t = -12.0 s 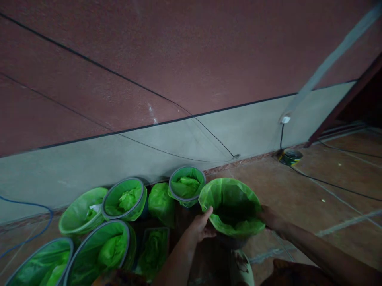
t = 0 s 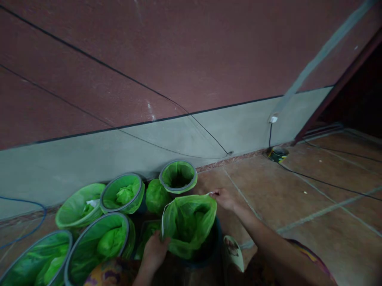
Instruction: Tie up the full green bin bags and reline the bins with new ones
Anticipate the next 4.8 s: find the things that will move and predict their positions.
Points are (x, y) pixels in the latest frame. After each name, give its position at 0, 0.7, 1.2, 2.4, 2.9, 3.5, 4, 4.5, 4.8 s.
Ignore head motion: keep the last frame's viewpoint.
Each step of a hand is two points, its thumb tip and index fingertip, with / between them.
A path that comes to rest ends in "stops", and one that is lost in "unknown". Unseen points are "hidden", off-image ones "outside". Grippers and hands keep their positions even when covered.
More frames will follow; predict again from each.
full green drawstring bag: (190, 225) (193, 228) (191, 230) (201, 231) stops
left hand: (168, 238)/(166, 239) (165, 227)/(165, 219) (177, 203)/(178, 194) (201, 212)/(205, 214) (193, 208)/(196, 215) (191, 212)/(199, 211) (190, 209)/(196, 205) (188, 213)/(188, 217) (188, 205)/(188, 213)
right hand: (210, 195)/(208, 199) (209, 188)/(209, 191) (198, 194)/(191, 182) (188, 194)/(185, 182) (196, 207)/(196, 210) (197, 209)/(192, 210) (194, 206)/(192, 208) (201, 200)/(200, 204) (194, 202)/(196, 207)

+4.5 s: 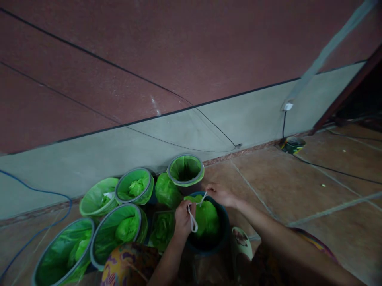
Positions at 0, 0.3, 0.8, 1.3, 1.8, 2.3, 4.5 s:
full green drawstring bag: (205, 218) (206, 220) (206, 221) (206, 221) (206, 223) (207, 223) (147, 168)
left hand: (194, 205)/(195, 208) (194, 197)/(195, 205) (204, 203)/(204, 207) (201, 206)/(198, 205) (197, 204)/(199, 200) (198, 204)/(199, 204) (146, 185)/(141, 179)
right hand: (208, 192)/(207, 196) (200, 195)/(202, 199) (200, 187)/(198, 196) (205, 207)/(206, 211) (201, 204)/(200, 208) (202, 202)/(202, 207) unknown

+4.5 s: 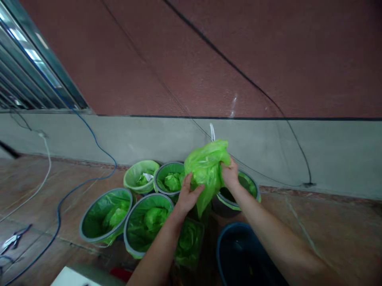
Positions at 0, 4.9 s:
full green drawstring bag: (207, 169) (206, 188)
left hand: (202, 188)/(194, 177) (160, 172)/(162, 171)

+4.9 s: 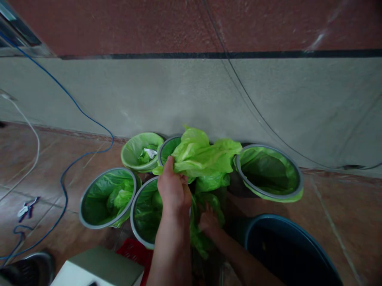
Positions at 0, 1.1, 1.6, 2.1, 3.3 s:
empty green bin bag: (200, 157) (227, 187) outside hidden outside
left hand: (171, 156)/(174, 154) (211, 203)/(215, 183) outside unknown
right hand: (199, 219)/(198, 205) (257, 187)/(250, 188) outside unknown

